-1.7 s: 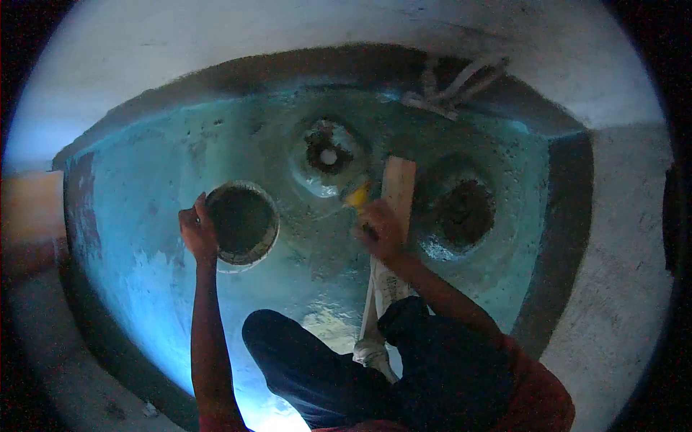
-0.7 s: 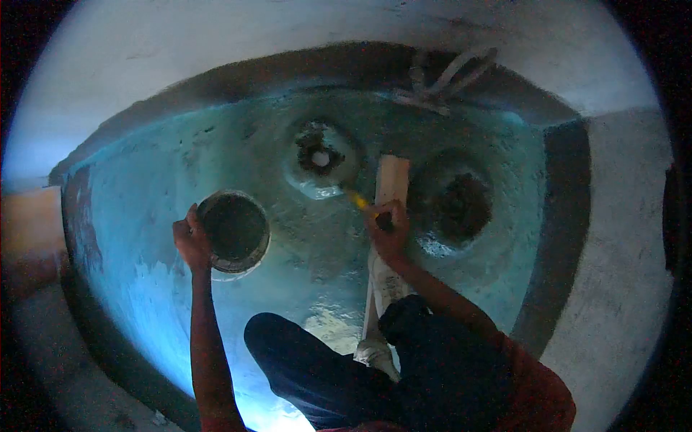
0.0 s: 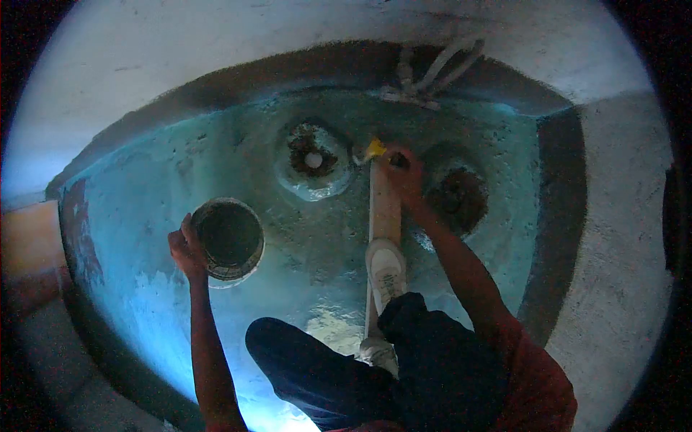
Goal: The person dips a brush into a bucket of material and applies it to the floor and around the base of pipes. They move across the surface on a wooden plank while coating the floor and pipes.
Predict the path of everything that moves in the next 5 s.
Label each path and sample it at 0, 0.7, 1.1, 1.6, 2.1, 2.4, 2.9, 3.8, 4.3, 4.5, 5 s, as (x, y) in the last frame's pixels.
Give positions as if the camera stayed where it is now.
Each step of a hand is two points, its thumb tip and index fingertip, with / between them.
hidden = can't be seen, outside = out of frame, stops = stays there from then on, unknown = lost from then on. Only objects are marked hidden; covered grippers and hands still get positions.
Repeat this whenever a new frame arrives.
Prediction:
yellow and black handled brush: (374, 149) (337, 225) (306, 214) (327, 231) (330, 209) (361, 184) (293, 220) (218, 244) (262, 144) (280, 114) (301, 110)
left hand: (187, 225)/(187, 218) (192, 221)/(190, 218) (189, 224)/(188, 219) (189, 223)/(189, 223) (188, 226)/(187, 221) (188, 227)/(188, 221) (195, 220)/(194, 218) (185, 233)/(188, 224) (181, 239)/(185, 231) (181, 241)/(184, 232) (182, 244)/(184, 236)
right hand: (381, 161)/(388, 152) (345, 244)/(349, 235) (319, 247)/(314, 244) (329, 261)/(324, 253) (352, 241)/(344, 235) (374, 222)/(369, 214) (318, 247)/(314, 242) (224, 245)/(219, 232) (263, 101)/(277, 98) (276, 108)/(287, 101) (298, 103)/(312, 86)

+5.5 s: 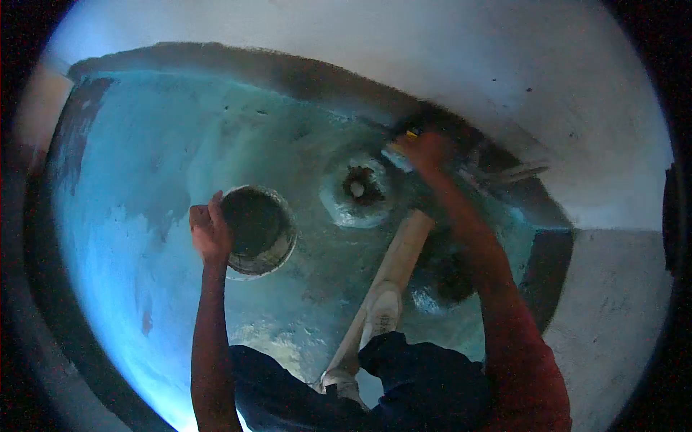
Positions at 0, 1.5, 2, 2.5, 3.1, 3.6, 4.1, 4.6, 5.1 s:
yellow and black handled brush: (404, 143) (371, 134) (401, 142) (316, 171) (393, 143) (383, 137) (397, 150) (347, 170) (385, 156)
left hand: (217, 204)/(219, 195) (213, 205)/(216, 196) (217, 202)/(222, 194) (229, 197)/(228, 189) (227, 199)/(229, 193) (227, 201)/(229, 192) stops
right hand: (394, 141)/(413, 138) (373, 128)/(386, 119) (394, 143)/(409, 131) (319, 171)/(316, 161) (384, 145)/(394, 131) (380, 138)/(389, 130) (394, 157)/(404, 147) (353, 179)/(348, 167) (389, 163)/(392, 152)

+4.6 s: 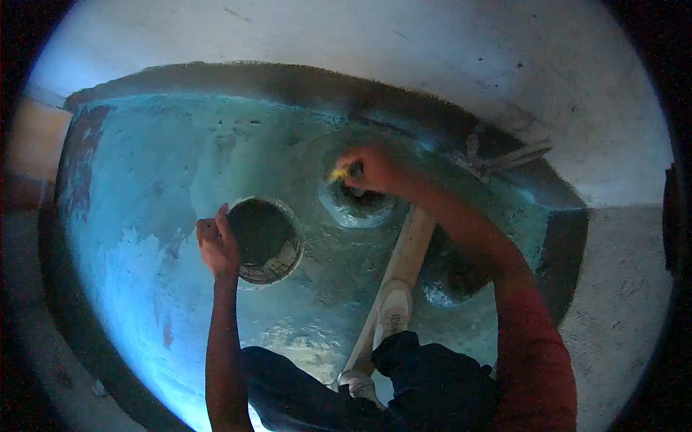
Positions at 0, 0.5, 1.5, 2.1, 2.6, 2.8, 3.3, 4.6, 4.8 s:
yellow and black handled brush: (339, 173) (380, 153) (365, 143) (412, 202) (408, 231) (379, 250) (424, 220) (379, 253) (352, 271)
right hand: (347, 182)/(341, 170) (385, 161)/(386, 149) (371, 144)/(376, 139) (417, 194)/(424, 185) (408, 228)/(415, 223) (375, 257)/(381, 252) (425, 233)/(427, 226) (375, 274)/(380, 262) (365, 294)/(359, 277)

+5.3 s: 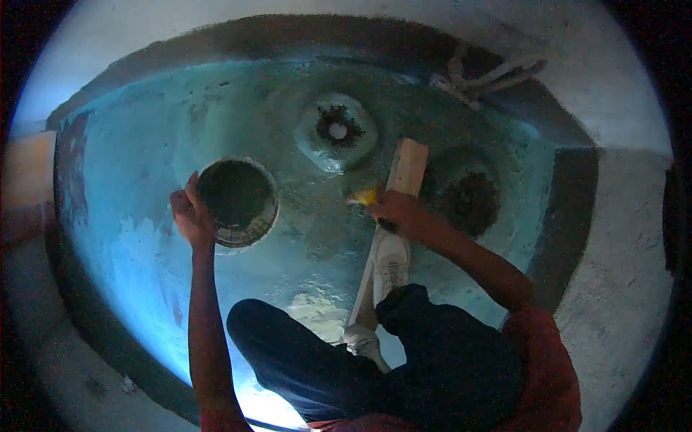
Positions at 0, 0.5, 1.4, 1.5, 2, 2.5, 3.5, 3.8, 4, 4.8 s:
small bucket of grey coating: (237, 203) (237, 203) (236, 203) (236, 202) (248, 197) (248, 193) (223, 218) (223, 219) (222, 222) (218, 229)
yellow and black handled brush: (367, 198) (378, 170) (392, 140) (396, 136) (340, 162) (242, 207) (279, 149) (286, 124) (281, 117) (270, 149)
left hand: (194, 184)/(195, 176) (192, 185)/(193, 175) (192, 188)/(193, 176) (193, 187)/(196, 175) (202, 177)/(206, 165) (195, 177)/(207, 164) (186, 194)/(196, 193) (185, 202)/(195, 201) (184, 206)/(194, 204) (179, 211)/(190, 209)
right hand: (381, 216)/(371, 206) (399, 189)/(385, 176) (403, 151)/(391, 145) (412, 156)/(401, 144) (360, 180)/(358, 161) (254, 209)/(240, 204) (270, 144)/(278, 134) (280, 119)/(281, 108) (270, 108)/(274, 97) (272, 155)/(268, 145)

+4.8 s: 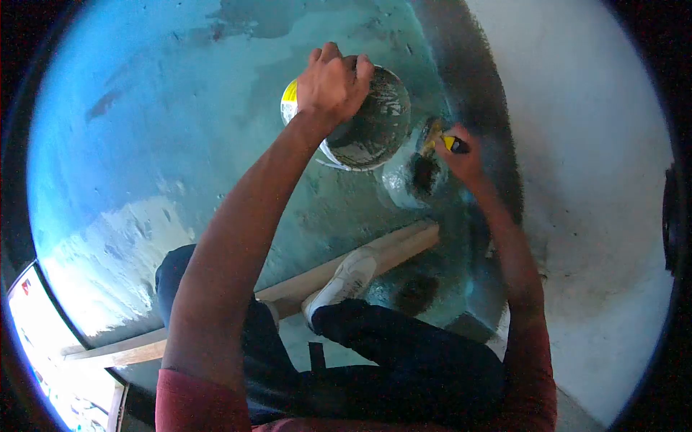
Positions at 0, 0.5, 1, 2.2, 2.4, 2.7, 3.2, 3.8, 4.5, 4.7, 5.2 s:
yellow and black handled brush: (439, 140) (405, 221) (441, 156) (409, 212) (421, 168) (458, 136) (406, 190) (432, 128) (435, 126) (425, 131) (417, 143)
left hand: (371, 60)/(351, 66) (372, 59)/(355, 67) (369, 59)/(350, 65) (364, 58)/(345, 66) (367, 58)/(347, 66) (362, 60)/(342, 67) (364, 59)/(343, 63) (364, 58)/(342, 68) stops
right hand: (435, 145)/(440, 137) (412, 240)/(412, 228) (440, 161)/(447, 159) (409, 217)/(415, 211) (419, 164)/(429, 167) (462, 126)/(472, 131) (406, 195)/(413, 187) (436, 120)/(446, 118) (436, 113)/(450, 114) (424, 125)/(434, 122) (421, 133)/(432, 128)

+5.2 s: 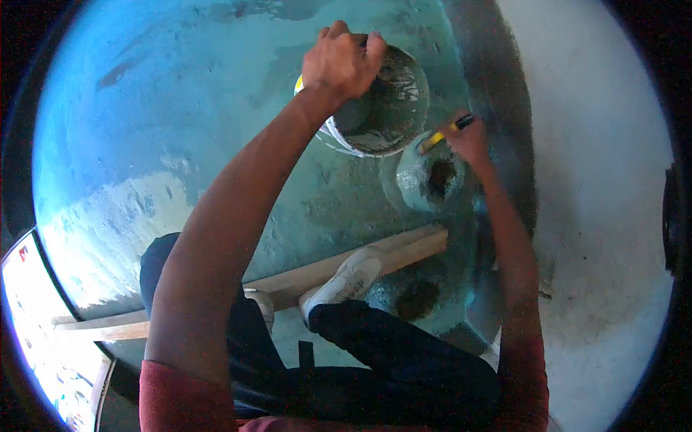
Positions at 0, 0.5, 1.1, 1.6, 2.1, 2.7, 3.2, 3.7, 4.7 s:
small bucket of grey coating: (365, 100) (366, 100) (360, 99) (362, 100) (364, 101) (365, 101) (363, 100) (361, 101) (363, 86)
yellow and black handled brush: (435, 139) (434, 132) (410, 210) (439, 177) (437, 183) (432, 223) (459, 141) (412, 219) (397, 218)
left hand: (383, 38)/(360, 47) (381, 38)/(362, 46) (381, 37)/(368, 38) (372, 40)/(351, 35) (378, 42)/(358, 43) (378, 44)/(360, 45) (377, 38)/(362, 44) (382, 39)/(374, 42) (348, 27)/(352, 24)
right hand: (440, 130)/(451, 125) (433, 122)/(445, 120) (415, 235)/(403, 217) (438, 190)/(446, 184) (436, 194)/(443, 187) (433, 240)/(436, 228) (462, 139)/(469, 139) (412, 232)/(416, 219) (399, 252)/(400, 234)

